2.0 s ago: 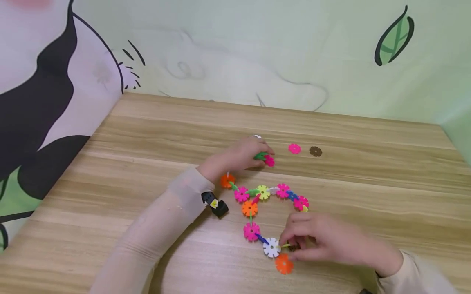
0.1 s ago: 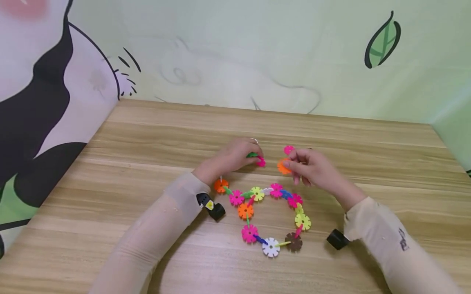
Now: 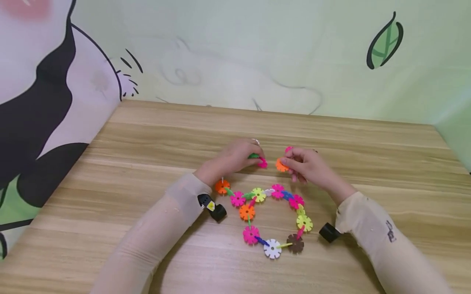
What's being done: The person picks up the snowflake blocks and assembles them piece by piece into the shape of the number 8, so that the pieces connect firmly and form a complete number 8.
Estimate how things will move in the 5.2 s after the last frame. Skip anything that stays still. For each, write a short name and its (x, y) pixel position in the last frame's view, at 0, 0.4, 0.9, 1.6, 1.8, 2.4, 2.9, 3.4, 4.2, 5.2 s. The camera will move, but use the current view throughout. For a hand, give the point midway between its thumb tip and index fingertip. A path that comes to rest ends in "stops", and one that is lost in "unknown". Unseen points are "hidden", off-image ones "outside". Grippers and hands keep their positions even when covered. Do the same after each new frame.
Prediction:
multicolored snowflake block chain: (254, 205) (253, 206) (257, 207) (268, 206) (277, 208) (285, 212) (284, 212) (284, 214) (287, 218) (287, 218)
orange snowflake block: (282, 165) (273, 169) (273, 170) (267, 153) (264, 158) (267, 164) (267, 167) stops
pink snowflake block: (289, 150) (289, 150) (289, 150) (289, 150) (289, 150) (290, 152) (289, 151) (288, 150) (278, 169) (273, 171)
left hand: (258, 160) (259, 161) (262, 163) (253, 152) (250, 158) (264, 165) stops
right hand: (276, 164) (270, 168) (269, 168) (277, 180) (284, 184) (287, 150) (284, 152) (284, 154) (274, 170) (282, 157)

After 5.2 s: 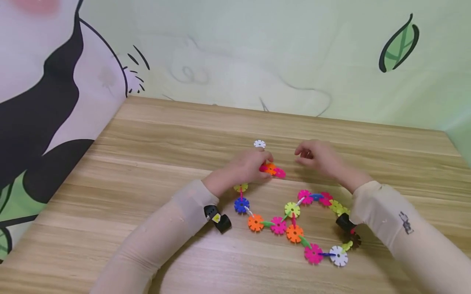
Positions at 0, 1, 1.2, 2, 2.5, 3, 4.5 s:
brown snowflake block: hidden (311, 157) (311, 156) (288, 176) (285, 173) (286, 169) (278, 183)
right hand: (289, 159) (303, 157) (305, 155) (283, 173) (283, 171) (281, 168) (260, 143)

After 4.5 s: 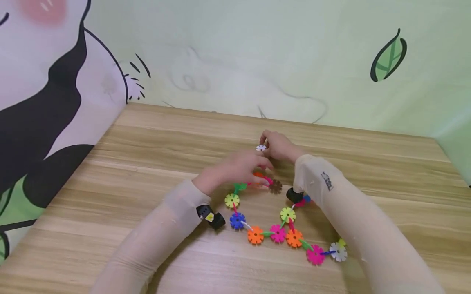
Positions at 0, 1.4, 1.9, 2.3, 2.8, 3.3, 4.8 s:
multicolored snowflake block chain: (288, 225) (288, 227) (289, 227) (288, 228) (288, 227) (291, 226) (296, 217)
pink snowflake block: (269, 180) (262, 182) (261, 182) (260, 179) (260, 176) (261, 175) hidden
brown snowflake block: (275, 187) (271, 186) (269, 184) (269, 182) (269, 179) (269, 177) hidden
white snowflake block: (261, 148) (278, 191) (277, 190) (278, 188) (277, 184) (277, 182) (276, 191)
left hand: (265, 175) (266, 185) (266, 185) (265, 183) (265, 181) (266, 180) (269, 186)
right hand: (257, 148) (276, 190) (275, 189) (275, 188) (275, 185) (274, 183) (286, 200)

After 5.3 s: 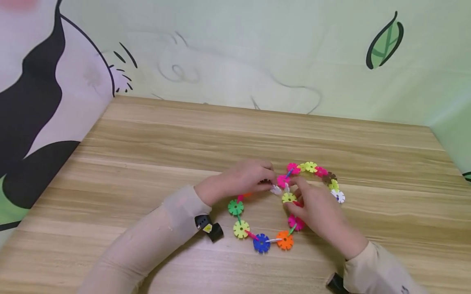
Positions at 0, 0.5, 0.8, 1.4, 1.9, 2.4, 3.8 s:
multicolored snowflake block chain: (290, 207) (289, 207) (288, 205) (287, 207) (286, 207) (285, 206) (283, 200)
orange snowflake block: (248, 194) (249, 200) (247, 206) (248, 207) (248, 205) hidden (249, 208)

